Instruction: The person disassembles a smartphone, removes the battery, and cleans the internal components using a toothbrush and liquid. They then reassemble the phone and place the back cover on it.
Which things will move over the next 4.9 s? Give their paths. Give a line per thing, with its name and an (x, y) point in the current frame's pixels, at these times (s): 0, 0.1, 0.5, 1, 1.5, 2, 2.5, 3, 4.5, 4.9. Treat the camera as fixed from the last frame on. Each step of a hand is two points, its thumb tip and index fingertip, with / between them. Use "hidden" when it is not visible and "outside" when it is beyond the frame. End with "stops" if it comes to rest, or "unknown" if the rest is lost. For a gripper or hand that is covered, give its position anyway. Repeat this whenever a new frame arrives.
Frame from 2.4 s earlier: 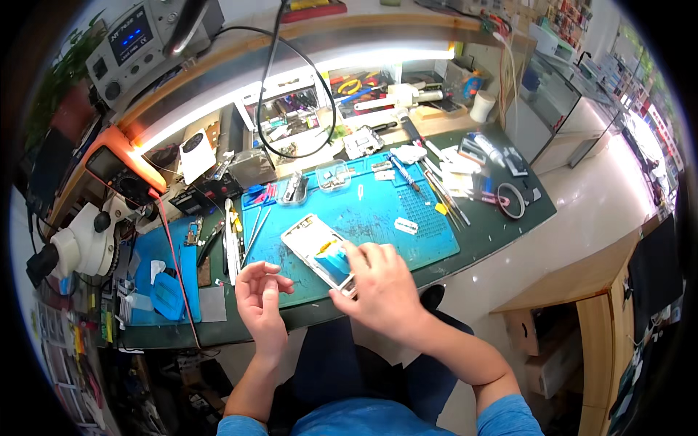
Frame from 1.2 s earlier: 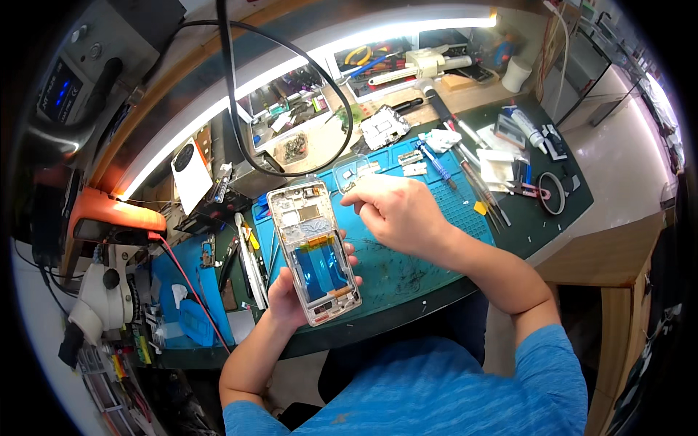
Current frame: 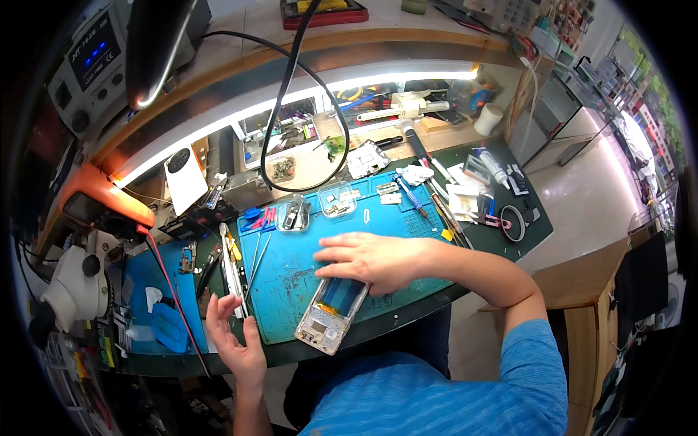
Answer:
small circuit board: (336, 207) (336, 207) (335, 210) (337, 180) (380, 247) (379, 265) (377, 264) hidden (384, 261) (386, 262)
left hand: (249, 320)/(214, 294) (258, 318)/(227, 290) (267, 298)/(244, 273) (346, 271)/(349, 253) (344, 264)/(333, 259) (321, 266)/(329, 252) (324, 277)/(331, 267) (331, 282)/(338, 265) (327, 290)/(339, 268) (327, 291)/(339, 269)
right hand: (369, 290)/(323, 275) (365, 277)/(328, 258) (346, 212)/(344, 202) (343, 188)/(343, 177) (385, 254)/(382, 246) (387, 274)/(385, 266) (386, 274)/(385, 267) (359, 271)/(349, 262) (395, 275)/(390, 260) (390, 274)/(387, 264)

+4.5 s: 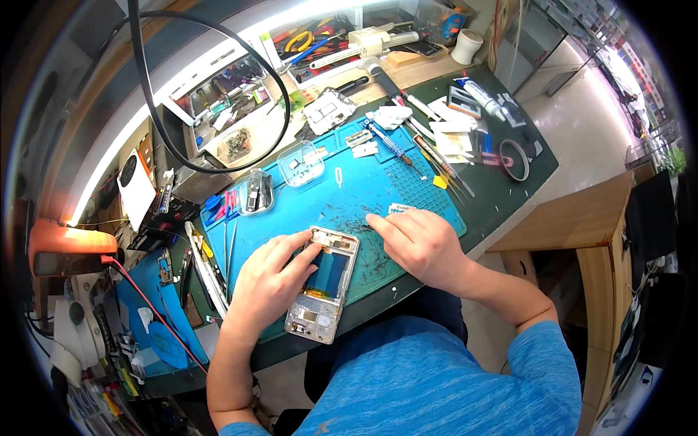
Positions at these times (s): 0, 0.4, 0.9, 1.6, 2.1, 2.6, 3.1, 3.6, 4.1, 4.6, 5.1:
small circuit board: (369, 226) (372, 227) (369, 234) (320, 236) (323, 238) (324, 237) (325, 237) (328, 238) (328, 237) (328, 237) (322, 236)
right hand: (386, 239)/(376, 223) (379, 240)/(374, 228) (390, 239)/(377, 226) (340, 246)/(332, 237) (343, 245)/(331, 230) (343, 245)/(330, 223) (339, 243)/(333, 229) (342, 242)/(334, 229) (341, 241)/(335, 227) (332, 245)/(323, 227) (348, 246)/(329, 238)

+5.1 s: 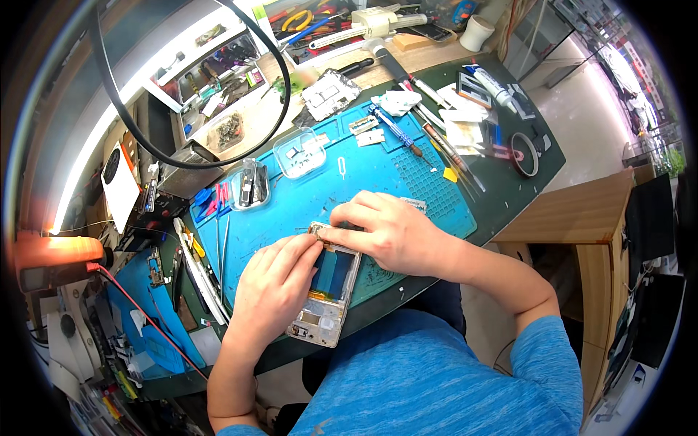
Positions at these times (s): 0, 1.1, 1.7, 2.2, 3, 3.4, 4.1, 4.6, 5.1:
metal tweezers with yellow band: (455, 165) (455, 165) (455, 165) (455, 165) (455, 165) (455, 165) (455, 165) (458, 148) (460, 132)
left hand: (310, 272)/(318, 244) (312, 273)/(318, 244) (308, 272)/(319, 243) (309, 264)/(317, 237) (310, 261)/(317, 241) (306, 263)/(318, 243) (320, 254)/(313, 246) (318, 240)/(311, 236) (313, 243)/(316, 236)
right hand: (351, 243)/(331, 234) (351, 242)/(327, 228) (354, 247)/(335, 230) (352, 233)/(327, 230) (344, 243)/(342, 231) (352, 242)/(347, 230) (343, 243)/(346, 234) (429, 177)/(437, 170) (459, 172)/(464, 167)

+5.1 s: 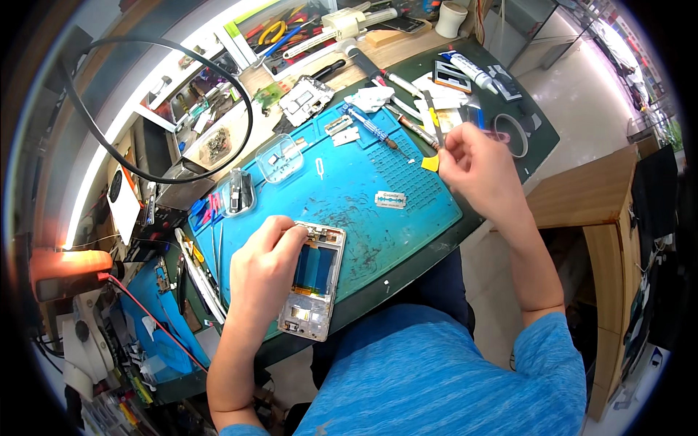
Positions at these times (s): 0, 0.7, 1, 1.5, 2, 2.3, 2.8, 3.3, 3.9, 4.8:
small circuit board: (317, 233) (318, 231) (317, 233) (317, 235) (316, 235) (317, 233) (319, 235) (301, 232) (297, 231) (306, 233)
metal tweezers with yellow band: (434, 120) (372, 241) (376, 255) (380, 260) (385, 260) (385, 255) (386, 222) (321, 240) (299, 236) (301, 201)
left hand: (299, 242)/(301, 235) (294, 257)/(300, 238) (294, 257)/(301, 233) (295, 257)/(301, 234) (297, 258)/(303, 233) (296, 259)/(304, 232) (295, 261)/(305, 235) (300, 267)/(303, 242) (304, 270)/(305, 243) (306, 269)/(306, 242)
right hand: (439, 161)/(444, 155) (346, 250)/(336, 240) (345, 254)/(334, 244) (351, 246)/(335, 246) (355, 247)/(338, 250) (354, 246)/(336, 248) (352, 235)/(341, 227) (323, 233)/(318, 217) (315, 234)/(317, 222) (316, 216)/(319, 206)

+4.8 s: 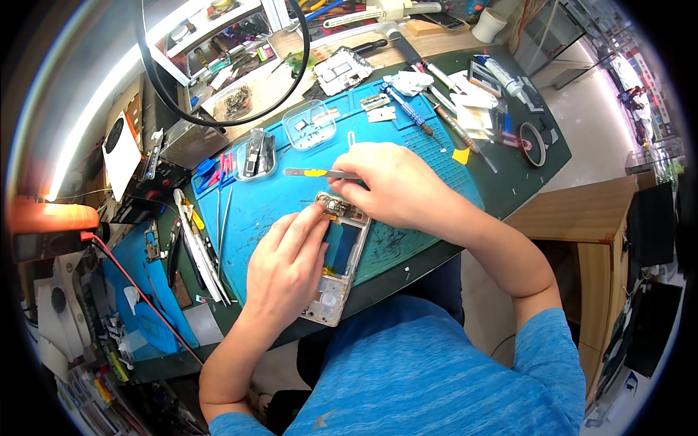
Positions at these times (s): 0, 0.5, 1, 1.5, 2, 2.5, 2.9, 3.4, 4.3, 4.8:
opened smartphone frame: (336, 262) (336, 265) (335, 261) (329, 259) (331, 245) (316, 248) (314, 250) (315, 247) (337, 243) (311, 274)
small circuit board: (337, 206) (337, 211) (335, 209) (330, 210) (354, 219) stops
metal tweezers with yellow band: (325, 174) (338, 200) (355, 241) (351, 252) (414, 193) (442, 200) (431, 213) (436, 199) (432, 184) (432, 184)
left hand: (320, 248)/(326, 218) (317, 250)/(326, 218) (311, 250)/(325, 217) (316, 259)/(284, 218) (329, 292)/(307, 231) (370, 287)/(367, 240) (394, 285)/(375, 234) (382, 285)/(376, 246) (355, 279)/(332, 239) (170, 359)/(156, 346)
right hand: (339, 192)/(342, 182) (351, 211)/(348, 195) (364, 216)/(336, 199) (357, 222)/(330, 204) (400, 178)/(376, 167) (404, 198)/(393, 178) (392, 212)/(382, 189) (435, 189)/(416, 174) (441, 106)/(447, 101) (308, 187)/(323, 181)

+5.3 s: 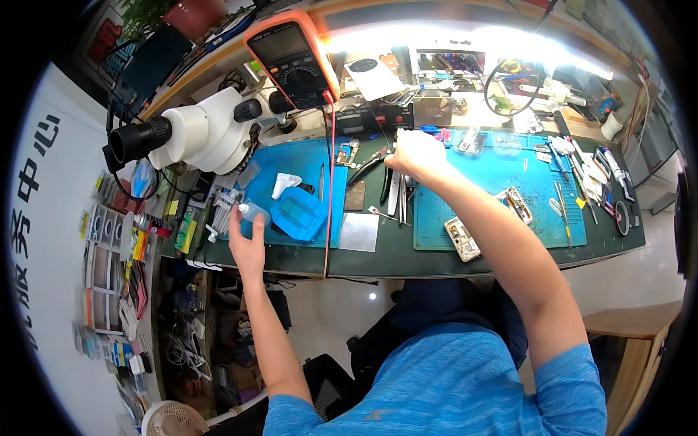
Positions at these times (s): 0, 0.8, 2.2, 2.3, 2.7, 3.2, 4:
white toothbrush: (395, 180) (429, 165) (431, 342) (408, 361) (346, 368) (357, 385) (510, 361)
small dropper bottle with white nozzle: hidden hidden hidden hidden outside outside (433, 349)
left hand: (258, 215)/(235, 204) (247, 218)/(233, 206) outside outside outside outside (425, 352)/(435, 339)
right hand: (394, 159)/(404, 148) (421, 165)/(429, 176) (441, 334)/(420, 328) (418, 355)/(398, 347) (350, 367)/(340, 358) (360, 382)/(353, 374) (511, 359)/(492, 348)

